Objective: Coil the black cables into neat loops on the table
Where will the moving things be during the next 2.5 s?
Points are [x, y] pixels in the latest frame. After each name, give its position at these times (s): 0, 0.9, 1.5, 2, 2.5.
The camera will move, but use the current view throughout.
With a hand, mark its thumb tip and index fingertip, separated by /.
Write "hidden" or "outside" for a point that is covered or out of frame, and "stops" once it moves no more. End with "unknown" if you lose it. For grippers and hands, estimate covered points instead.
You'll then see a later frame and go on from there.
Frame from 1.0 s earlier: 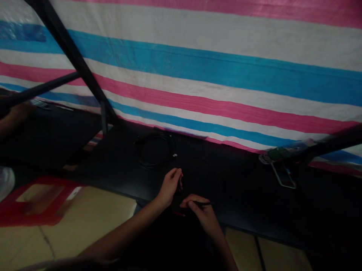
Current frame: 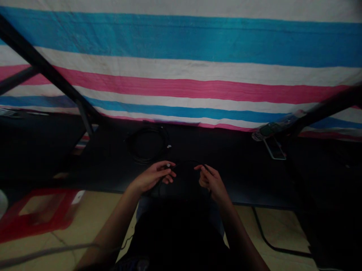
black cable: [186, 163] [187, 165] [186, 175] [184, 176] [193, 166]
left hand: [173, 169]/[174, 166] [180, 167]/[181, 173] [184, 163]/[185, 168] [177, 156]/[179, 162] [179, 158]/[181, 160]
right hand: [200, 166]/[196, 169] [196, 166]/[194, 164] [201, 162]/[202, 170] [201, 164]/[198, 167] [218, 153]/[215, 158]

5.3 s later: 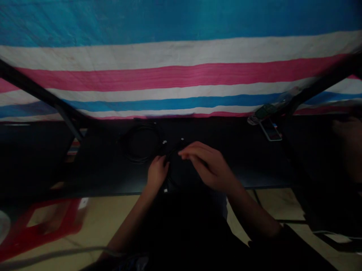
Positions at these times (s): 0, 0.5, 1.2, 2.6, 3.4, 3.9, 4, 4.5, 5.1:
black cable: [187, 166] [188, 163] [190, 164] [144, 142] [149, 144] [183, 147] [187, 149] [190, 149] [191, 148]
coiled bundle of black cables: [141, 142] [141, 142] [141, 142] [141, 142] [149, 145] [183, 149] [187, 150] [190, 151] [190, 151]
left hand: [168, 162]/[168, 156] [171, 158]/[171, 154] [173, 161]/[167, 163] [126, 137]/[128, 131] [134, 142]/[129, 135] [168, 144]/[163, 137] [172, 147]/[167, 140] [166, 128]/[168, 128] [173, 124]/[175, 127]
right hand: [188, 152]/[177, 148] [195, 139]/[192, 137] [205, 154]/[206, 149] [163, 135]/[164, 136] [163, 135]/[164, 125] [197, 135]/[196, 131] [202, 134]/[200, 131] [218, 125]/[214, 128] [207, 117]/[205, 121]

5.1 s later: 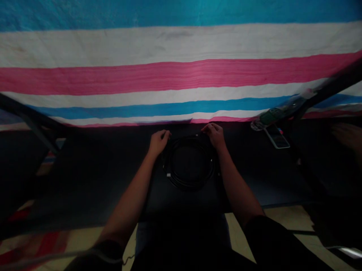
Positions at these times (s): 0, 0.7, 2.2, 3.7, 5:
black cable: [189, 160] [190, 161] [189, 160] [190, 161] [197, 156]
coiled bundle of black cables: [189, 163] [189, 163] [189, 163] [189, 163] [197, 157]
left hand: [169, 132]/[171, 136] [169, 132]/[171, 136] [165, 130]/[158, 138] [168, 132]/[161, 140] [175, 138]/[177, 137]
right hand: [208, 124]/[205, 129] [206, 126]/[204, 131] [206, 125]/[213, 134] [196, 134]/[199, 137] [200, 139]/[195, 133]

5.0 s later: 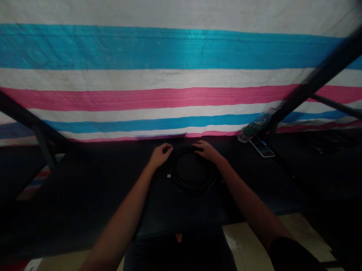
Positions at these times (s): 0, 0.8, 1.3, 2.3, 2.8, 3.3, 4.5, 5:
black cable: [193, 168] [221, 151] [222, 145] [263, 82] [225, 145] [222, 151] [229, 147] [180, 167]
coiled bundle of black cables: [193, 169] [220, 153] stops
left hand: [172, 149]/[173, 149] [174, 150]/[175, 148] [174, 150]/[175, 149] [174, 150]/[176, 149] [177, 152]/[179, 152] [177, 152]/[179, 152] [178, 150]/[180, 150] [164, 152]/[167, 154]
right hand: [195, 151]/[190, 146] [228, 139]/[228, 137] [241, 132]/[238, 130] [294, 86]/[288, 83] [238, 130]/[236, 133] [228, 140]/[230, 137] [239, 131]/[237, 129] [187, 149]/[186, 147]

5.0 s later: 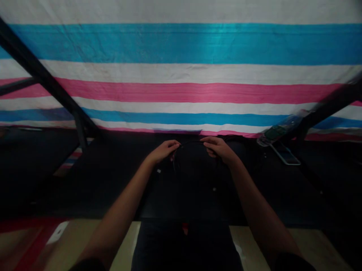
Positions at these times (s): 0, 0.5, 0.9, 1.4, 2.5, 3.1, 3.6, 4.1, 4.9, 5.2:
black cable: [193, 160] [189, 174] [190, 174] [197, 185] [193, 188] [196, 188] [198, 188] [202, 172] [199, 167] [195, 165]
left hand: [180, 145]/[182, 148] [183, 150]/[182, 151] [174, 152]/[176, 151] [159, 158]/[162, 159] [173, 144]/[171, 145] [171, 146]/[160, 152] [189, 156]/[186, 157] [167, 141]/[162, 150] [173, 153]/[165, 158] [176, 148]/[172, 154]
right hand: [203, 143]/[201, 142] [191, 153]/[187, 150] [196, 153]/[196, 153] [204, 164]/[197, 163] [196, 151]/[197, 151] [199, 161]/[193, 160] [196, 152]/[197, 152] [203, 152]/[203, 152] [206, 155]/[204, 154] [200, 155]/[200, 155]

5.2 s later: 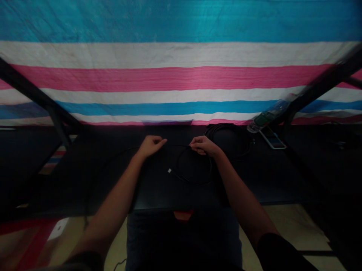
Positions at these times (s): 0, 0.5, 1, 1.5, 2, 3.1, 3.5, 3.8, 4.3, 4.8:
black cable: [187, 156] [186, 157] [183, 150] [180, 151] [181, 148] [182, 150] [180, 145] [175, 157] [180, 149] [175, 151]
left hand: [166, 140]/[163, 146] [169, 152]/[165, 157] [174, 147]/[174, 145] [166, 153]/[168, 153] [174, 150]/[175, 147] [176, 152]/[174, 151] [166, 148]/[165, 148] [158, 156]/[158, 156] [176, 151]/[177, 148] [157, 149]/[158, 147]
right hand: [191, 146]/[191, 146] [191, 149]/[191, 149] [189, 146]/[190, 145] [192, 149]/[188, 148] [189, 147]/[188, 147] [187, 149]/[187, 148] [192, 146]/[192, 145] [192, 155]/[192, 154] [183, 150]/[184, 149] [192, 153]/[193, 152]

